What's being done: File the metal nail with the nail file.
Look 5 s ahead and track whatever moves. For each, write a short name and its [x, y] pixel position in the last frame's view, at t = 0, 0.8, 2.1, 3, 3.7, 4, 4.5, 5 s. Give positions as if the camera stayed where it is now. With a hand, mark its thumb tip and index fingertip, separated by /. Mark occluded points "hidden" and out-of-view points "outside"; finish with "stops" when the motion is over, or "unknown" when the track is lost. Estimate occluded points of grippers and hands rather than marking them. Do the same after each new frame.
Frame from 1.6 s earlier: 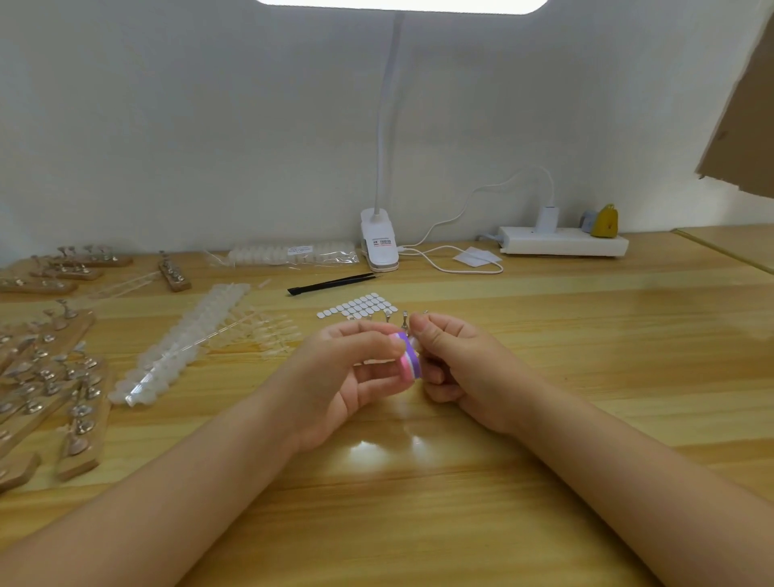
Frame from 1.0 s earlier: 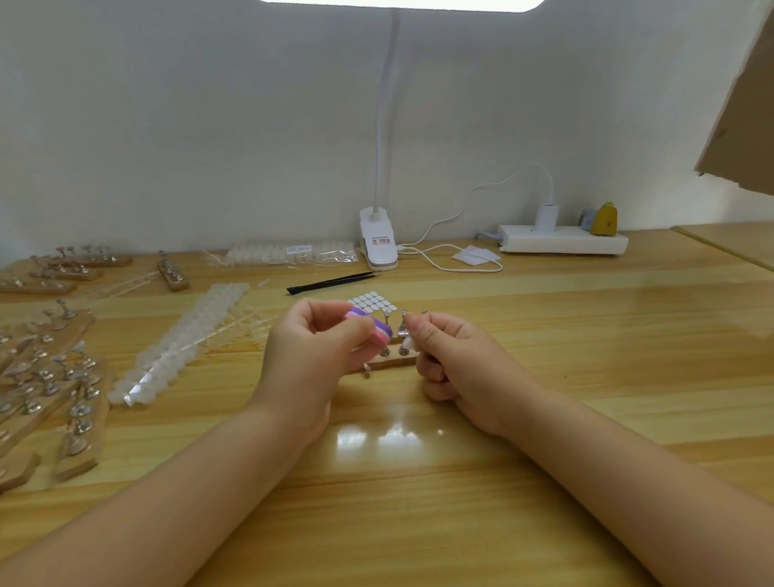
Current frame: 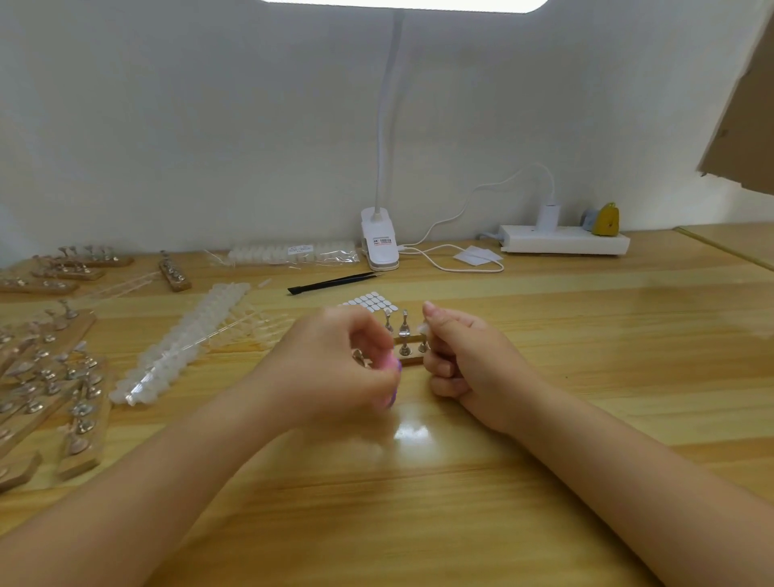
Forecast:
pink and purple nail buffer: [391, 380] [380, 411] stops
metal nail stand peg: [424, 345] [424, 345] [424, 345] [424, 345] [421, 343] [415, 331] [401, 344] [401, 344]
clear plastic nail tip: [424, 328] [421, 331] [405, 331] hidden hidden [382, 319] [394, 329] [393, 329]
left hand: [396, 371]/[394, 351] [385, 363]/[366, 315] [419, 339]/[423, 321] [366, 314]/[356, 306] [351, 312]/[344, 307] [389, 328]/[383, 305] [400, 341]/[400, 312] [398, 342]/[398, 316]
right hand: [419, 304]/[427, 331] [418, 309]/[421, 337] [404, 319]/[402, 348] [427, 344]/[439, 334] [419, 336]/[417, 336] [416, 335]/[410, 332] [406, 342]/[394, 340] [406, 343]/[393, 342]

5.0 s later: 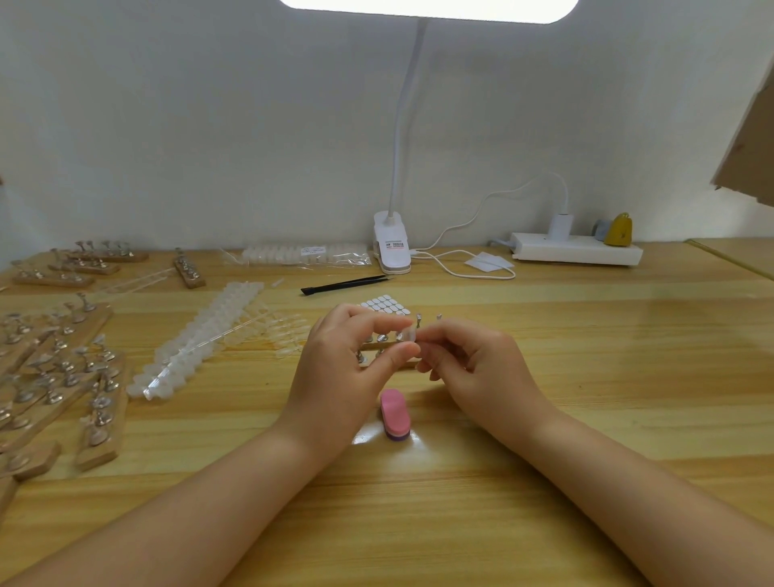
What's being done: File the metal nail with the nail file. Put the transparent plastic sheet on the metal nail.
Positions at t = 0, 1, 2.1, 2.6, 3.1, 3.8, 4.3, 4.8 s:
sheet of white adhesive dots: [383, 305] [383, 305] [140, 179] hidden hidden [36, 287] stops
metal nail stand peg: [417, 347] [432, 342] [420, 352] [418, 353] [424, 350] [425, 345] [426, 342] [440, 341]
clear plastic nail tip: [409, 333] [424, 331] [411, 341] [411, 344] [413, 339] [418, 330] [421, 324] [437, 332]
left hand: [415, 346]/[416, 320] [389, 261]/[388, 269] [155, 219]/[96, 226] unknown
right hand: [421, 347]/[408, 345] [429, 324]/[419, 344] [411, 335]/[409, 358] [411, 336]/[410, 361] [414, 332]/[411, 353] [412, 347]/[410, 346] [418, 343]/[416, 339] [430, 340]/[437, 344]

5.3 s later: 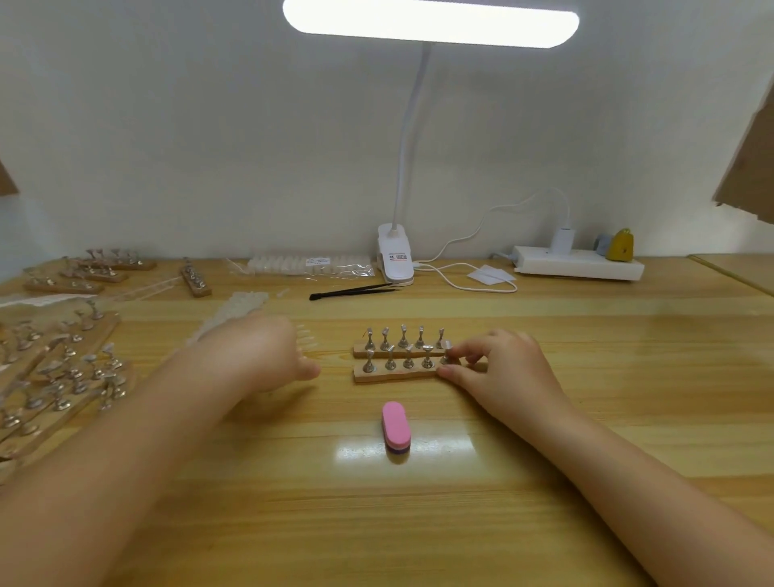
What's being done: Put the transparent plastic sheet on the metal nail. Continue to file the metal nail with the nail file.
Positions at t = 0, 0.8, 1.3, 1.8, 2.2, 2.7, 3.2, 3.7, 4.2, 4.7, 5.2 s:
pink and purple nail buffer: [395, 426] [395, 426] [395, 426] [395, 426] [395, 426] [395, 426] [395, 426] [395, 426] [383, 450] [432, 354] [429, 354]
clear plastic strip of nail tips: [306, 340] [329, 326] [428, 308] [407, 316] [400, 322] [402, 326] hidden hidden hidden hidden hidden
left hand: [318, 362]/[288, 351] [323, 334]/[322, 325] [398, 352]/[411, 326] [413, 342]/[410, 342] [404, 347]/[405, 356] [416, 358]/[409, 357] [336, 329]/[301, 336] [418, 358]/[426, 347] [397, 409]/[376, 398] [432, 351]/[433, 331] [419, 357]/[423, 344]
right hand: [434, 360]/[442, 345] [446, 354]/[443, 331] [424, 330]/[412, 340] [417, 347]/[414, 350] [409, 360]/[408, 360] [421, 354]/[427, 365] [429, 340]/[423, 353] [419, 363]/[417, 364] [426, 354]/[421, 354] [426, 358]/[431, 361] [424, 362]/[424, 360]

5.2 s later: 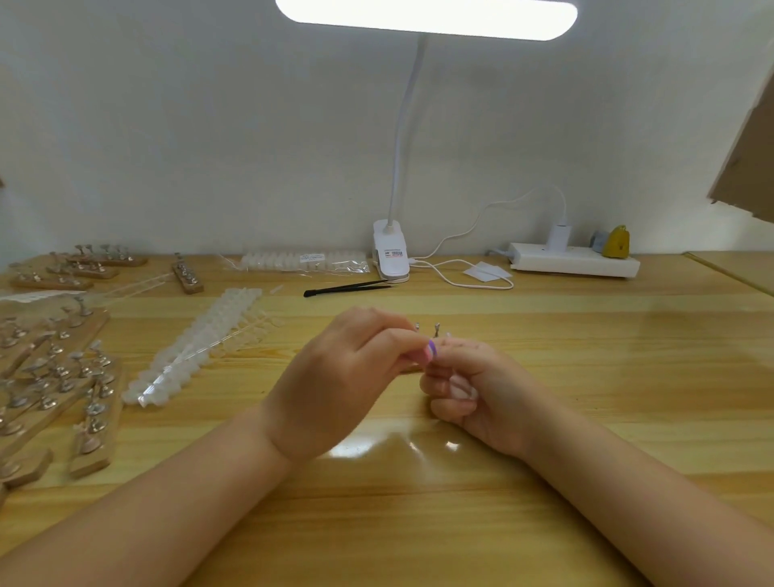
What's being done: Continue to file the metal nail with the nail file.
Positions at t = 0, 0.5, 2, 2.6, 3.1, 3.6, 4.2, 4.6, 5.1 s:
pink and purple nail buffer: [424, 351] [395, 334] [435, 356] [418, 347] [433, 359] [420, 352] [402, 336] [402, 333] [415, 345]
left hand: [414, 354]/[419, 341] [386, 335]/[387, 326] [419, 357]/[427, 346] [404, 344]/[414, 336] [413, 356]/[425, 349] [410, 352]/[414, 340] [400, 346]/[394, 330] [403, 344]/[395, 322] [403, 346]/[412, 335]
right hand: [420, 359]/[419, 357] [425, 347]/[433, 353] [423, 347]/[429, 355] [423, 347]/[436, 355] [422, 350]/[434, 362] [421, 348]/[427, 357] [421, 345]/[414, 345] [421, 342]/[417, 340] [422, 345]/[431, 353]

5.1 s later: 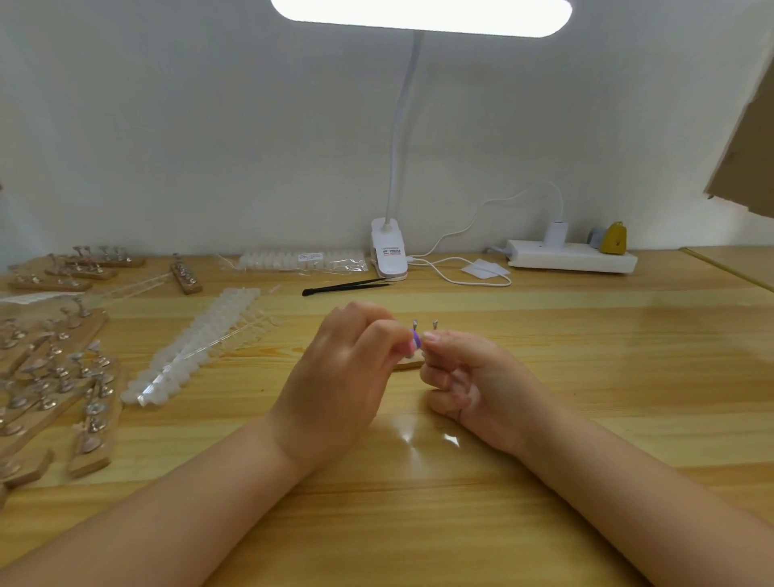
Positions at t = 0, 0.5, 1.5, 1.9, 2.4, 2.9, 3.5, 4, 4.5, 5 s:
pink and purple nail buffer: [412, 341] [396, 325] [405, 332] [423, 345] [437, 360] [408, 334] [411, 340] [439, 356] [429, 351] [419, 342]
left hand: [401, 343]/[410, 332] [381, 333]/[403, 325] [391, 333]/[407, 332] [404, 343]/[423, 344] [414, 350]/[435, 356] [398, 331]/[412, 333] [398, 335]/[413, 339] [422, 351]/[438, 355] [413, 348]/[431, 352] [403, 335]/[419, 343]
right hand: [419, 342]/[428, 349] [422, 342]/[434, 351] [422, 343]/[428, 355] [418, 347]/[424, 358] [417, 350]/[420, 359] [424, 338]/[432, 348] [420, 342]/[438, 348] [421, 342]/[428, 357] [410, 347]/[413, 358] [420, 339]/[424, 347]

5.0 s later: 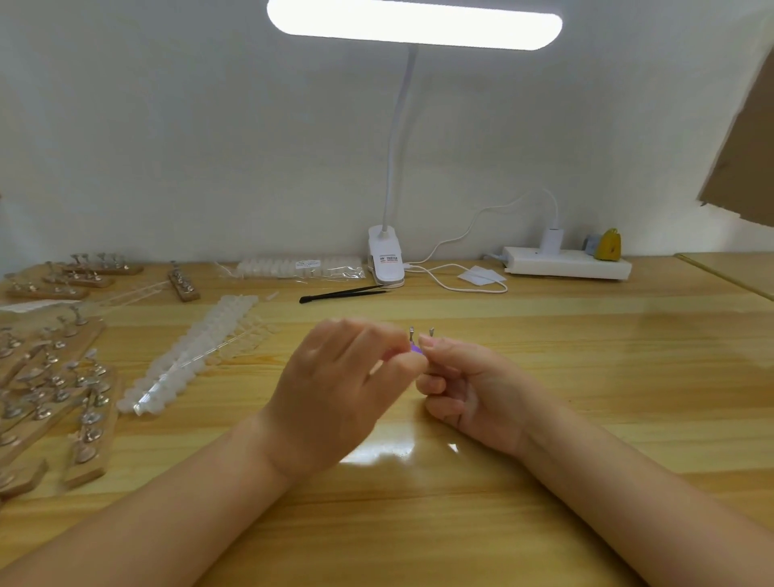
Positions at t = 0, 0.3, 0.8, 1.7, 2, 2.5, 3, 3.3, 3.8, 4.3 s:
pink and purple nail buffer: [415, 350] [403, 341] [447, 380] [398, 359] [406, 370] [436, 371] [417, 355] [423, 358] [428, 360] [434, 363]
left hand: [399, 343]/[415, 351] [391, 331]/[406, 339] [430, 367]/[442, 375] [389, 350]/[397, 339] [400, 352]/[405, 350] [429, 361]/[435, 368] [405, 345]/[421, 353] [409, 349]/[425, 356] [399, 346]/[408, 340] [415, 363]/[427, 358]
right hand: [416, 346]/[420, 354] [419, 346]/[424, 351] [409, 350]/[407, 366] [416, 350]/[422, 365] [413, 353]/[417, 367] [408, 352]/[396, 361] [410, 351]/[408, 365] [415, 351]/[412, 367] [420, 349]/[426, 364] [417, 351]/[421, 370]

